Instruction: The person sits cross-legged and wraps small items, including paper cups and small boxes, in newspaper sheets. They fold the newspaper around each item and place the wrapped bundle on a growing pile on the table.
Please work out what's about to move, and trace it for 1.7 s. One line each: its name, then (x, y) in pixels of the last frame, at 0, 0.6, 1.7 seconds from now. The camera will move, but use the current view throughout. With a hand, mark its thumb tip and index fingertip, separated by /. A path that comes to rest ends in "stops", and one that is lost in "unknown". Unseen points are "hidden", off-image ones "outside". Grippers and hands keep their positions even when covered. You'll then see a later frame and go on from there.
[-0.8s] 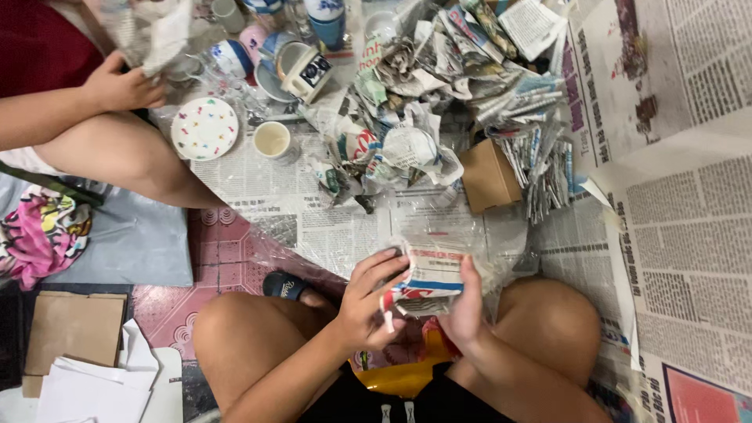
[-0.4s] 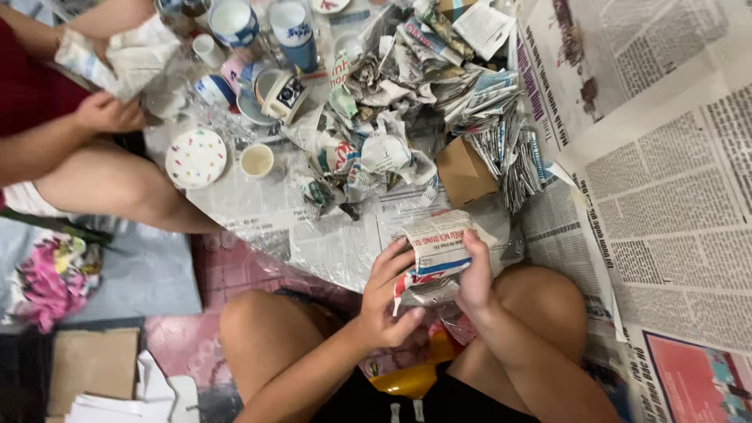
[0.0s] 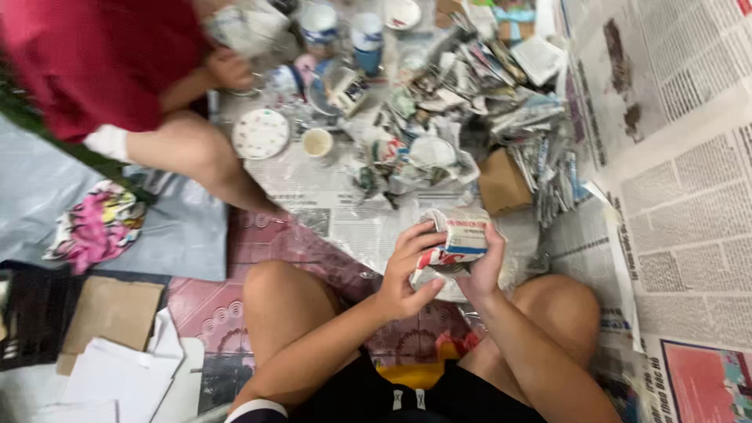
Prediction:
newspaper-wrapped cup: (456, 241) (418, 257) (305, 185)
left hand: (443, 283)/(447, 253) (439, 291)/(394, 212) (329, 199)/(297, 166)
right hand: (493, 225)/(464, 216) (464, 231)/(429, 213) (399, 270)/(392, 245)

